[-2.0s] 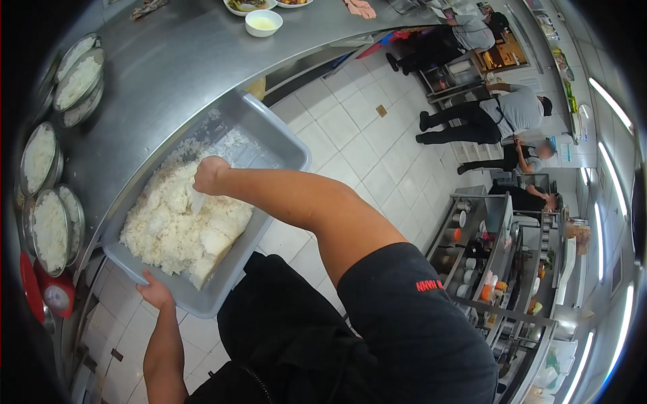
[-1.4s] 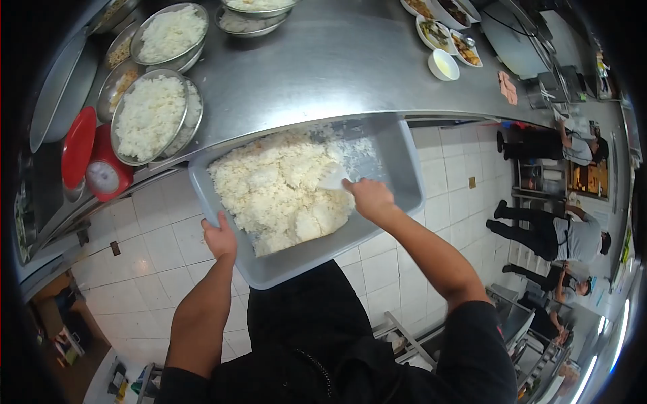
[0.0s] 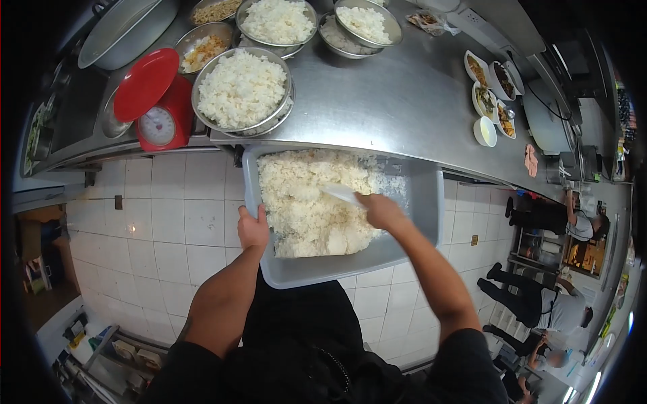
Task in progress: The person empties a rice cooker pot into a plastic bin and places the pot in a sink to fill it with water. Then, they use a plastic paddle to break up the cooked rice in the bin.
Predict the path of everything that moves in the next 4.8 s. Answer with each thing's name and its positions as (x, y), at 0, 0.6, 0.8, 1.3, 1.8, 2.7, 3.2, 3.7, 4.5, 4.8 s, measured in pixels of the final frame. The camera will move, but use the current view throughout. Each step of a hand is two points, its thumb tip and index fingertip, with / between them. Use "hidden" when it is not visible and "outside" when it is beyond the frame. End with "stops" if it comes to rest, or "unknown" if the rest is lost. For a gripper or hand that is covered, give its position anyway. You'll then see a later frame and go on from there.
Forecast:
white plastic rice paddle: (347, 196) (325, 207) (325, 183) (308, 197) (316, 212) (292, 208) hidden hidden hidden (309, 230)
right hand: (370, 210)/(357, 192) (359, 218)/(337, 198) (353, 199)/(336, 184) (331, 214)/(317, 197) (344, 221)/(324, 207) (315, 216)/(303, 202) (293, 207)/(293, 201) (336, 229)/(333, 227) (308, 218)/(305, 215) (328, 234)/(327, 232)

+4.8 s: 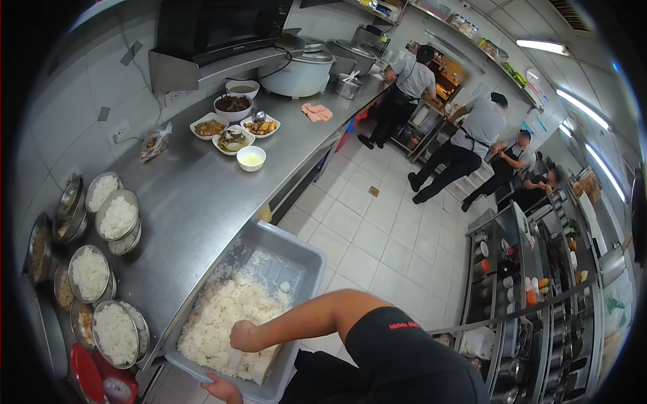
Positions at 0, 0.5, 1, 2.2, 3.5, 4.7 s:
white plastic rice paddle: (235, 357) (230, 355) (232, 344) (226, 356) (234, 348) (223, 326)
gray plastic bin: (247, 311) (248, 309) (247, 308) (250, 309) (244, 316) (242, 325)
right hand: (246, 346)/(245, 345) (248, 350)/(242, 349) (248, 345)/(244, 343) (243, 356)/(242, 356) (249, 339)/(235, 336) (238, 323)/(230, 314)

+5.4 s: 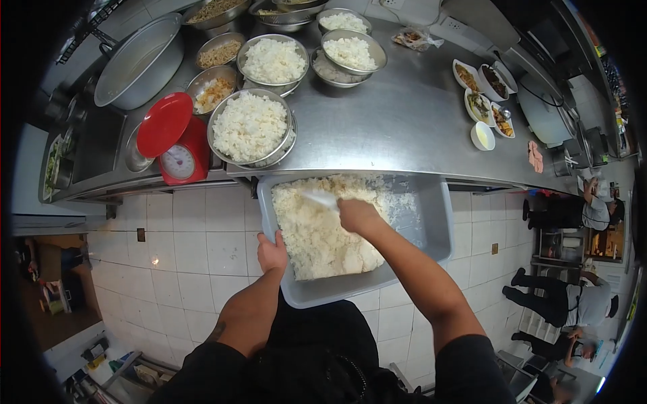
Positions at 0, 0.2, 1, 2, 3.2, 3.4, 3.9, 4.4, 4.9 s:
white plastic rice paddle: (327, 200) (305, 208) (339, 224) (332, 209) (360, 213) (346, 204) (384, 209) (366, 235) (354, 234)
left hand: (279, 231)/(267, 237) (278, 232)/(266, 238) (279, 232)/(268, 238) (278, 232)/(267, 238) (283, 230)/(272, 236) (288, 234)/(278, 240) (278, 246)/(267, 249) (273, 243)/(262, 246) (272, 244)/(259, 246)
right hand: (343, 216)/(341, 208) (320, 231)/(323, 215) (352, 239)/(349, 222) (341, 215)/(338, 205) (372, 223)/(372, 217) (356, 219)/(356, 216) (403, 226)/(394, 214) (375, 253)/(373, 238) (368, 244)/(358, 234)

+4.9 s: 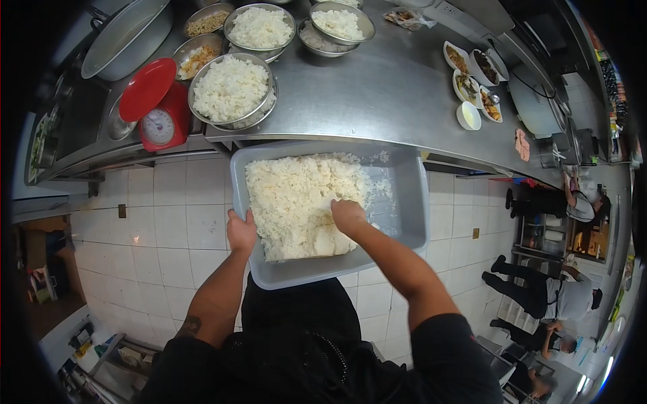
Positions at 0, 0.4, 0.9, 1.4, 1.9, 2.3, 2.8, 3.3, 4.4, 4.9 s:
white plastic rice paddle: (333, 203) (348, 210) (372, 200) (341, 200) (343, 213) (378, 213) (356, 210) (348, 222) (319, 227) (325, 236)
right hand: (347, 214)/(336, 204) (368, 218)/(355, 210) (397, 221)/(383, 209) (348, 220)/(347, 205) (365, 226)/(357, 222) (401, 221)/(385, 212) (378, 223)/(369, 211) (362, 233)/(356, 226) (340, 237)/(330, 226) (344, 253)/(334, 233)

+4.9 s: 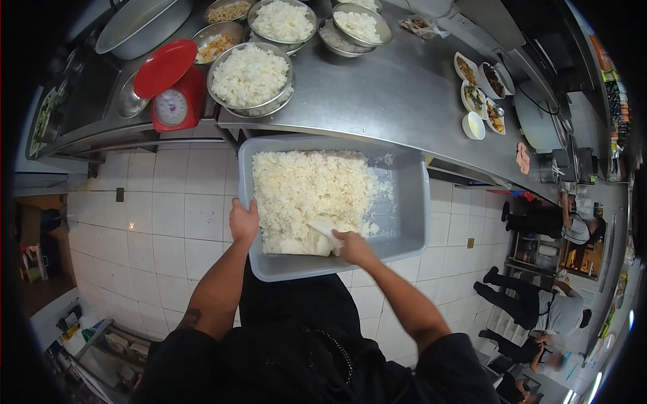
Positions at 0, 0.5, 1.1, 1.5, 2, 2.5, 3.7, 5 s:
white plastic rice paddle: (328, 231) (309, 220) (295, 219) (305, 221) (283, 216) (282, 221) (298, 222) (324, 240)
right hand: (345, 248)/(336, 228) (307, 234)/(314, 217) (301, 241)/(296, 219) (319, 257)/(311, 226) (284, 250)/(286, 219) (291, 247)/(286, 220) (308, 250)/(304, 223) (339, 255)/(336, 239)

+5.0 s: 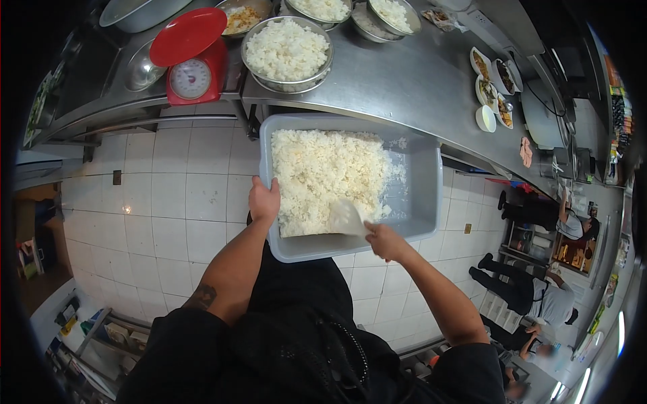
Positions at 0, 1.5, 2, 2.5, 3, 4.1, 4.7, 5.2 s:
white plastic rice paddle: (351, 221) (333, 187) (307, 181) (302, 189) (301, 202) (323, 190) (333, 176) (347, 206)
right hand: (366, 236)/(362, 220) (335, 205)/(336, 191) (318, 211)/(314, 187) (310, 210)/(307, 190) (324, 220)/(311, 201) (325, 215)/(327, 201) (342, 193)/(340, 177) (366, 224)/(354, 207)

